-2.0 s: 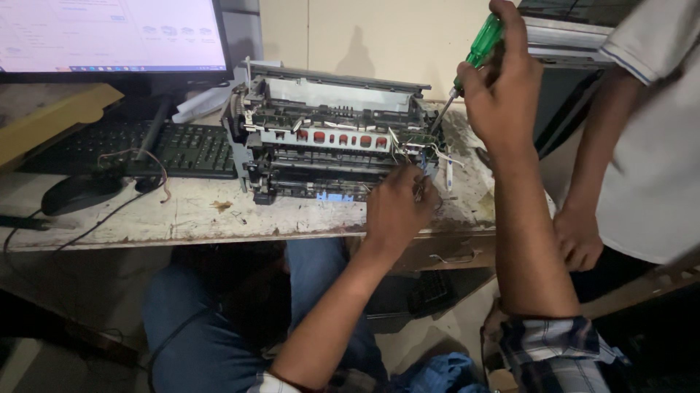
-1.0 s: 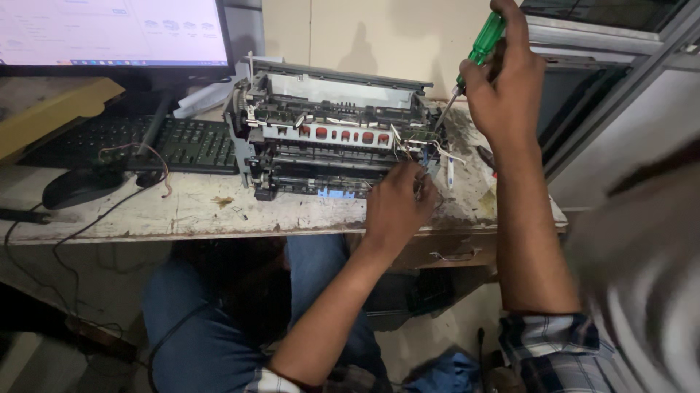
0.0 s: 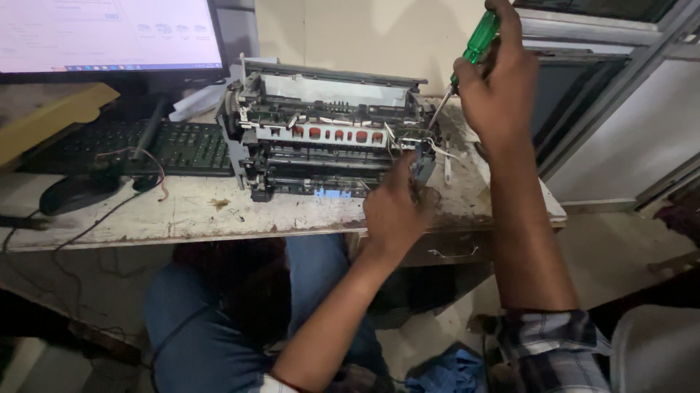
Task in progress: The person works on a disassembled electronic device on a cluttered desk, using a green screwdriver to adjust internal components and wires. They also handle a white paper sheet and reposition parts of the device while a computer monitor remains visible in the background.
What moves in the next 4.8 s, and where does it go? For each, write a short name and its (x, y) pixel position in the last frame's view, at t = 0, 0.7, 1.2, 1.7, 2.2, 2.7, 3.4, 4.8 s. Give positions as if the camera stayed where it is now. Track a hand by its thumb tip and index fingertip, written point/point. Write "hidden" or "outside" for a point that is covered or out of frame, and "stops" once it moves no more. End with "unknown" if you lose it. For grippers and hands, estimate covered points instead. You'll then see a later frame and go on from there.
left hand: (428, 191)/(412, 154) (431, 194)/(429, 161) (418, 201)/(421, 169) (421, 199)/(427, 170) (423, 204)/(423, 173) (421, 204)/(420, 173) (419, 199)/(416, 175) (419, 207)/(419, 180)
right hand: (466, 66)/(492, 9) (474, 65)/(499, 15) (469, 69)/(495, 19) (468, 64)/(503, 13) (465, 71)/(497, 16) (469, 68)/(502, 13) (472, 62)/(488, 26) (459, 60)/(471, 32)

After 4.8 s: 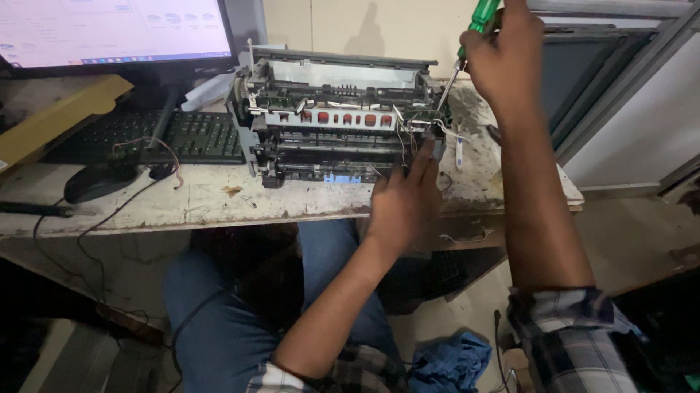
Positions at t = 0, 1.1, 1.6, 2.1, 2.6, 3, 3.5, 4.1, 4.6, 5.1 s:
left hand: (430, 189)/(429, 162) (428, 189)/(425, 166) (428, 190)/(425, 167) (431, 184)/(424, 165) (428, 186)/(420, 172) (426, 187)/(418, 173) (426, 190)/(418, 176) (429, 192)/(420, 178) (426, 193)/(422, 175) (417, 196)/(421, 176)
right hand: (471, 36)/(482, 5) (478, 38)/(493, 1) (480, 42)/(489, 30) (486, 36)/(499, 12) (472, 36)/(488, 6) (480, 38)/(489, 16) (479, 37)/(487, 10) (479, 39)/(490, 10) (480, 40)/(490, 16) (473, 37)/(482, 12)

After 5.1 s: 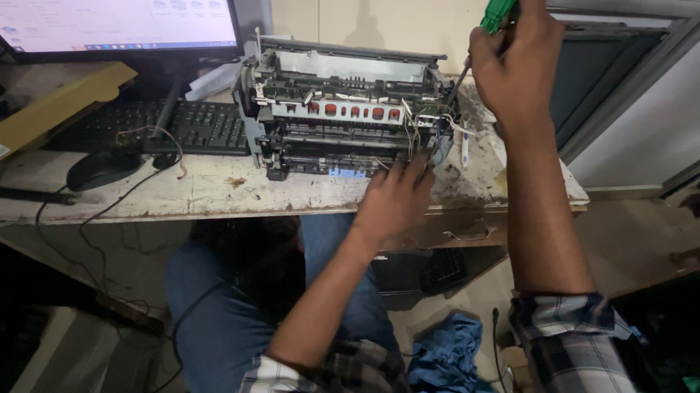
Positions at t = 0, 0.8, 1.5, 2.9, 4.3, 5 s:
left hand: (422, 191)/(427, 171) (392, 172)/(385, 166) (394, 172)/(386, 171) (397, 175)/(382, 183) stops
right hand: (486, 31)/(497, 5) (478, 37)/outside (475, 12)/outside outside outside outside

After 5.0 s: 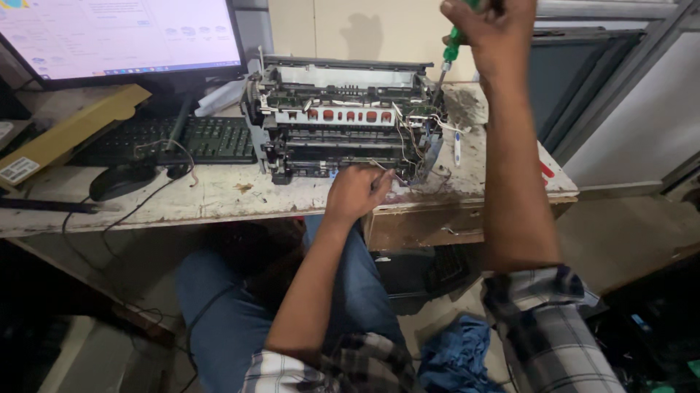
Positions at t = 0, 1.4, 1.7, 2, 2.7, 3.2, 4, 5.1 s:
green-handled screwdriver: (452, 50) (459, 50) (456, 56) (470, 46) (454, 48) (457, 49) (454, 47) (452, 43)
right hand: (455, 4)/outside outside/(456, 14) outside/(483, 6) outside outside (458, 32)/(474, 11) (449, 10)/outside outside

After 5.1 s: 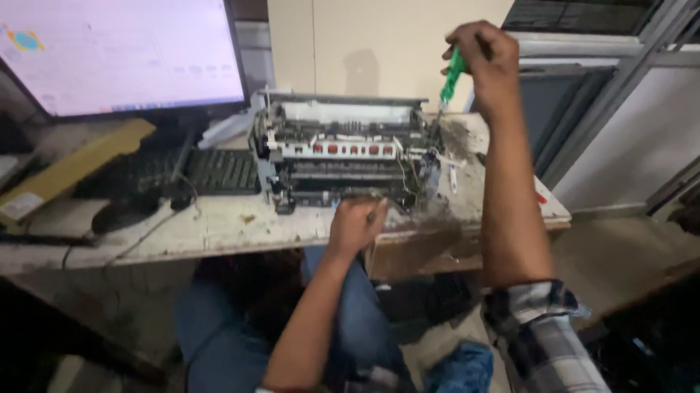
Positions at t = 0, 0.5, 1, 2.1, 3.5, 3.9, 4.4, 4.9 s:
green-handled screwdriver: (450, 85) (457, 91) (455, 99) (455, 88) (452, 104) (453, 102) (446, 100) (443, 92)
left hand: (388, 201)/(380, 211) (445, 124)/(437, 119) (444, 134)/(440, 135) (428, 139)/(439, 134) (430, 136)/(434, 135) (431, 135)/(437, 134) (429, 137)/(433, 137) (423, 136)/(431, 134)
right hand: (459, 36)/(453, 39) (499, 35)/(475, 66) (508, 43)/(490, 79) (470, 57)/(457, 86) (497, 45)/(479, 85) (488, 37)/(476, 88) (472, 36)/(464, 79) (459, 34)/(451, 80)

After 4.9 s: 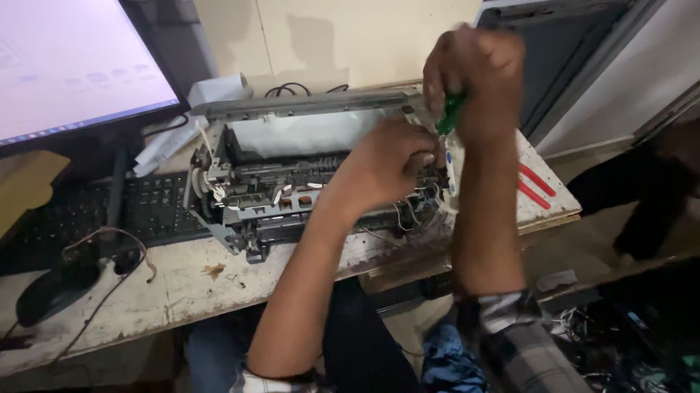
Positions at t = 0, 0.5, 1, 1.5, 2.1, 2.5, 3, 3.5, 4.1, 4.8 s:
green-handled screwdriver: (448, 116) (455, 127) (456, 132) (461, 122) (454, 120) (466, 117) (460, 131) (463, 119) (465, 154) (467, 185)
left hand: (420, 158)/(429, 155) (423, 159)/(433, 159) (427, 162)/(434, 163) (429, 162)/(433, 160) (418, 165)/(432, 159) (419, 163)/(429, 160) (421, 163)/(435, 157) (422, 164)/(432, 161) (250, 207)/(254, 191) (161, 232)/(162, 227)
right hand: (473, 35)/(458, 93) (538, 34)/(505, 103) (551, 41)/(523, 108) (516, 31)/(483, 77) (489, 53)/(462, 98) (518, 52)/(478, 94) (543, 41)/(496, 98) (469, 95)/(466, 73) (620, 77)/(609, 68) (434, 177)/(448, 170)

